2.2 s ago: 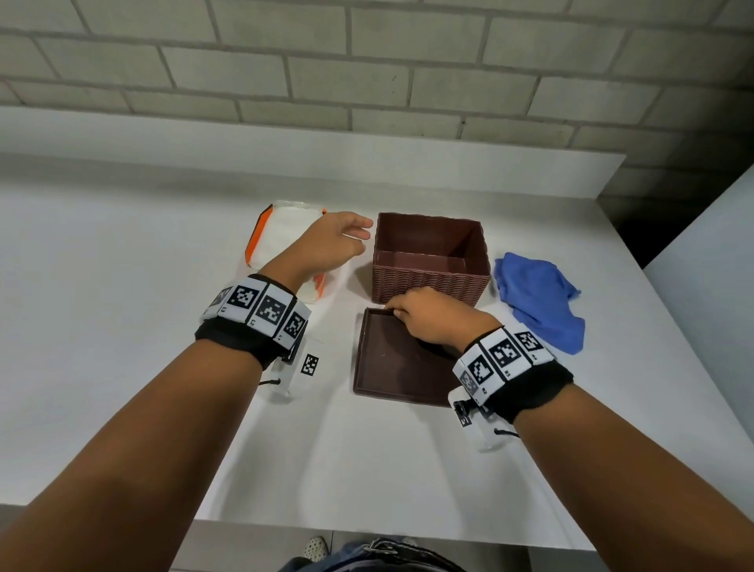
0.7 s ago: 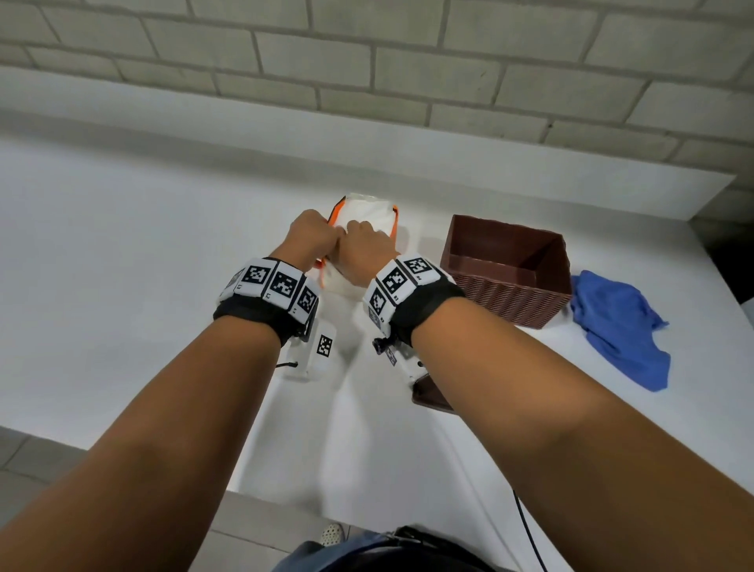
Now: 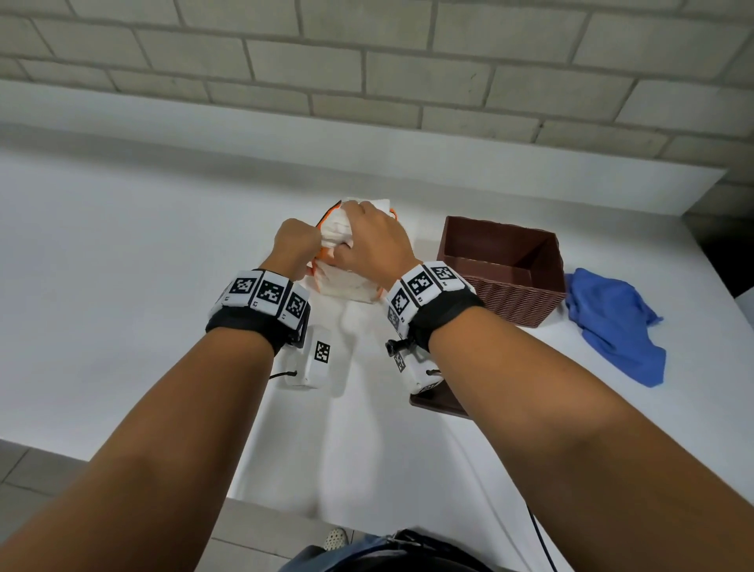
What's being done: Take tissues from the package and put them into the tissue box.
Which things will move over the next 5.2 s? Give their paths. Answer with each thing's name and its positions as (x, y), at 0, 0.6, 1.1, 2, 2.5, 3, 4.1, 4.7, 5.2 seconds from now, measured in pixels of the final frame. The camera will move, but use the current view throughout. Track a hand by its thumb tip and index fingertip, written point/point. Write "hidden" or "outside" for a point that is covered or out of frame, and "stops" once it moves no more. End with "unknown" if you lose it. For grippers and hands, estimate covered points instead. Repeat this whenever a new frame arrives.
stack of white tissues: (343, 229) (387, 170) (505, 199) (508, 239) (484, 256) hidden (501, 262) stops
stack of white tissues: hidden hidden hidden (350, 247) (350, 247) (350, 247) (350, 247) (370, 232) (370, 235)
orange and white tissue package: (351, 264) (360, 244) (360, 244) (360, 244) (360, 244) (360, 244) (360, 244) (360, 244) (360, 232)
left hand: (314, 234)/(320, 236) (371, 202)/(335, 160) (485, 188)/(485, 193) (478, 230)/(454, 228) (416, 304)/(399, 284) unknown
right hand: (333, 242)/(344, 209) (398, 148)/(420, 127) (551, 176)/(536, 182) (562, 236)/(558, 245) (537, 251)/(530, 263) unknown

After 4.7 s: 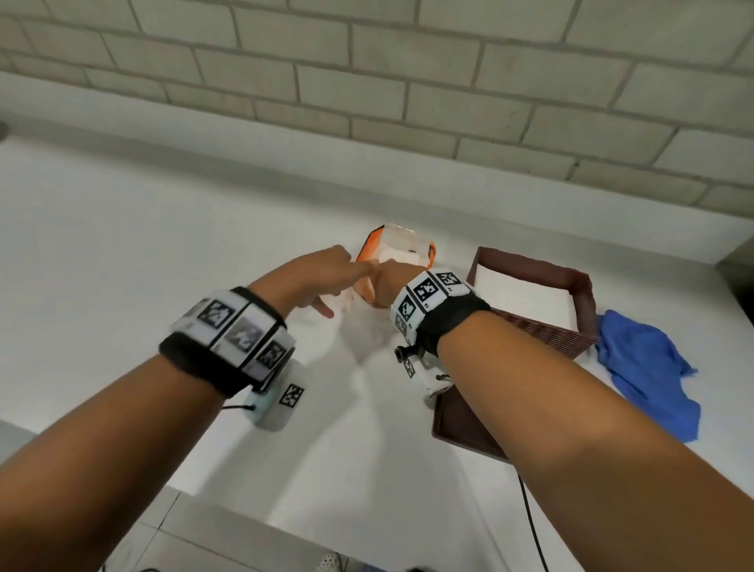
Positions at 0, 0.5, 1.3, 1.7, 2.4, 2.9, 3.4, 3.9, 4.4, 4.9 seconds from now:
stack of white tissues: (399, 256) (399, 258) (388, 240) (426, 212) (514, 252) (524, 222) (517, 232) (525, 271) (513, 285) hidden
orange and white tissue package: (394, 257) (396, 258) (382, 291) (402, 274) stops
left hand: (378, 262)/(356, 267) (370, 276)/(368, 284) (356, 275)/(358, 281) (402, 232)/(372, 211) (530, 226)/(521, 235) (498, 199)/(507, 213) (505, 200)/(527, 219) (507, 255)/(492, 231) (495, 290)/(481, 265) unknown
right hand: (373, 285)/(382, 284) (375, 299)/(381, 271) (394, 255)/(398, 232) (442, 208)/(454, 186) (552, 244)/(582, 230) (592, 222)/(605, 225) (549, 240)/(632, 213) (572, 259)/(601, 231) (573, 270)/(575, 258) unknown

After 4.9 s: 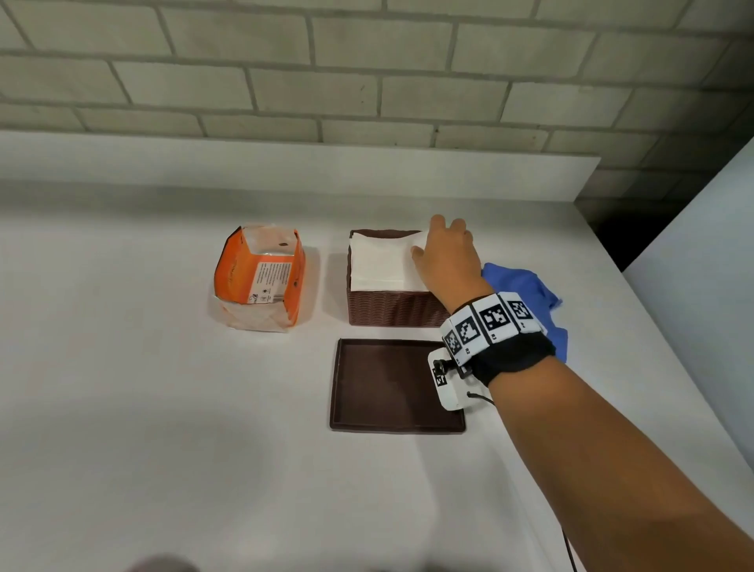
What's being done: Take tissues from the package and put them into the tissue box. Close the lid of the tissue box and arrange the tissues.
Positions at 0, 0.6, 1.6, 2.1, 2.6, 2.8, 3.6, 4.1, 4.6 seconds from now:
flat brown tissue box lid: (396, 386) (396, 386) hidden hidden hidden hidden (402, 223) (406, 246) (405, 253)

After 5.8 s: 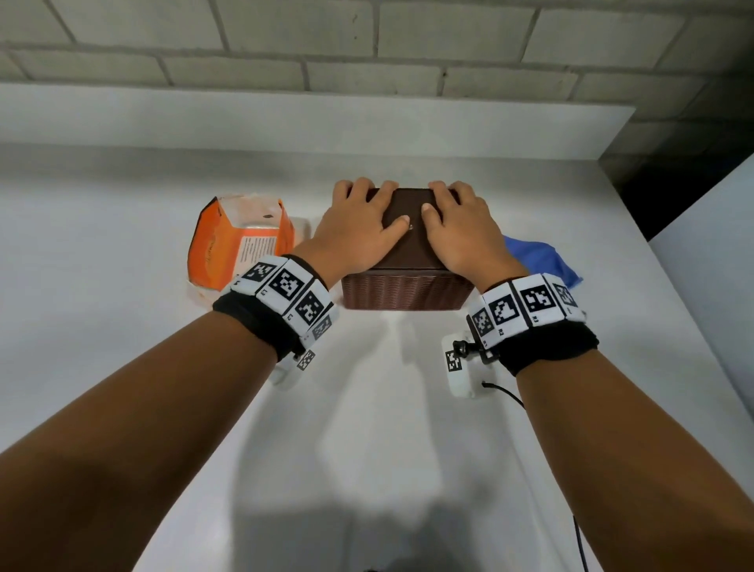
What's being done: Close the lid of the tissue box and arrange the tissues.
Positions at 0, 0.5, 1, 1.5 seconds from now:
brown woven tissue box: (406, 284) (409, 282) (408, 290) (412, 301)
left hand: (405, 213)/(392, 179) (393, 193)/(390, 185) (394, 197)/(390, 194) (340, 176)/(357, 211)
right hand: (427, 202)/(433, 181) (443, 192)/(439, 191) (444, 197)/(442, 201) (463, 198)/(463, 231)

